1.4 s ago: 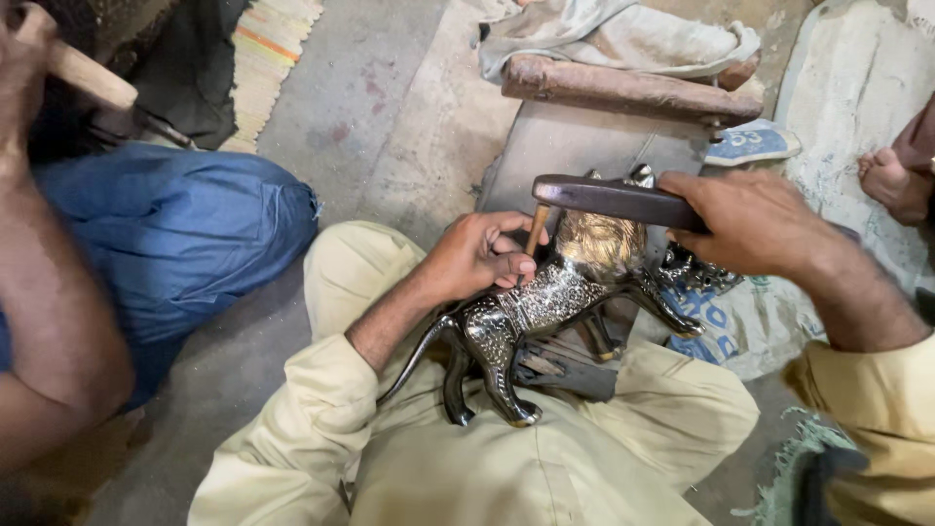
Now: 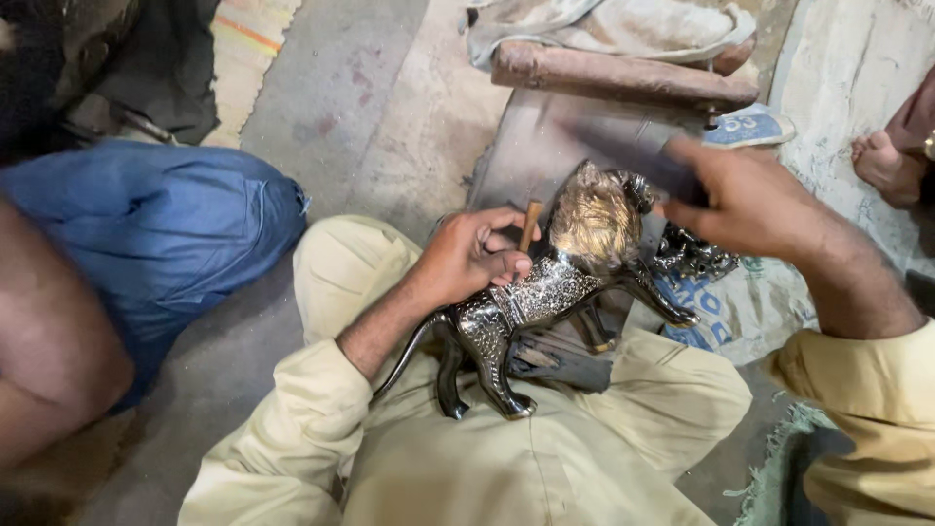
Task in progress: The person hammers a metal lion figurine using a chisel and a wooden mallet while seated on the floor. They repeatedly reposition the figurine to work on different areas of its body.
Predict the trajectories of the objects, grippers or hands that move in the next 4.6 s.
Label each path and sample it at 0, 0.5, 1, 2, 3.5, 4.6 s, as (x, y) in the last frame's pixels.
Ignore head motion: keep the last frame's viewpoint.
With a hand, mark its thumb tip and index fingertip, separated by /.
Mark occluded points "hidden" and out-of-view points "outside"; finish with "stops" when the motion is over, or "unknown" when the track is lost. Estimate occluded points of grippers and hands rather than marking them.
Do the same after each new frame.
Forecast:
metal lion figurine: (538, 292) (538, 292) (538, 292) (538, 292) (510, 275) (500, 277)
small orange-brown chisel: (527, 231) (531, 234) (533, 246) (483, 197) (641, 225) (631, 231)
dark wooden mallet stick: (679, 178) (671, 181) (678, 184) (743, 238) (698, 333) (769, 258)
left hand: (527, 263)/(536, 234) (522, 268)/(535, 236) (527, 269)/(538, 237) (494, 234)/(492, 196) (645, 251)/(638, 217) (631, 255)/(619, 231)
right hand: (664, 214)/(667, 182) (673, 217)/(673, 180) (676, 217)/(675, 186) (702, 280)/(717, 254) (674, 346)/(674, 330) (750, 271)/(762, 230)

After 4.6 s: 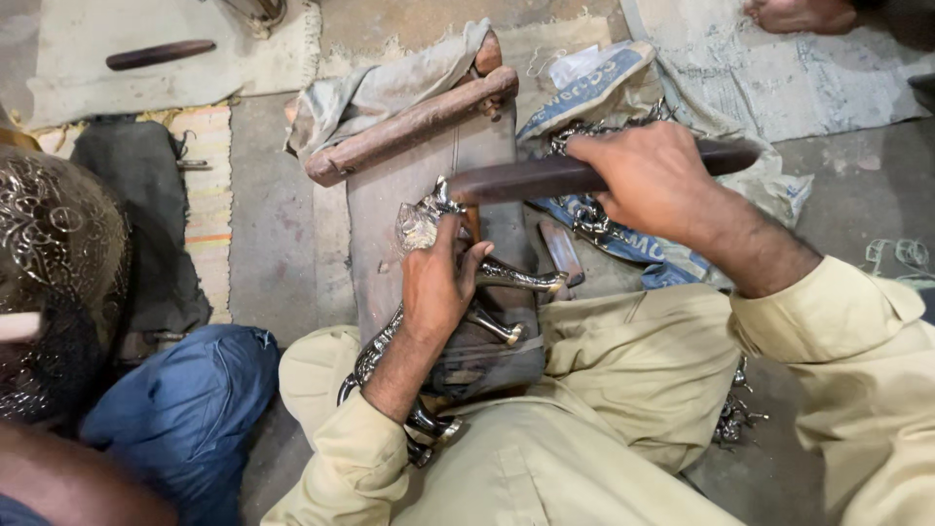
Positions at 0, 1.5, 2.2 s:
dark wooden mallet stick: (605, 171) (601, 164) (608, 192)
left hand: (488, 244)/(463, 232) (485, 243)/(466, 218) (486, 245)/(473, 215)
right hand: (600, 191)/(579, 154) (594, 191)/(591, 159) (602, 198)/(608, 168)

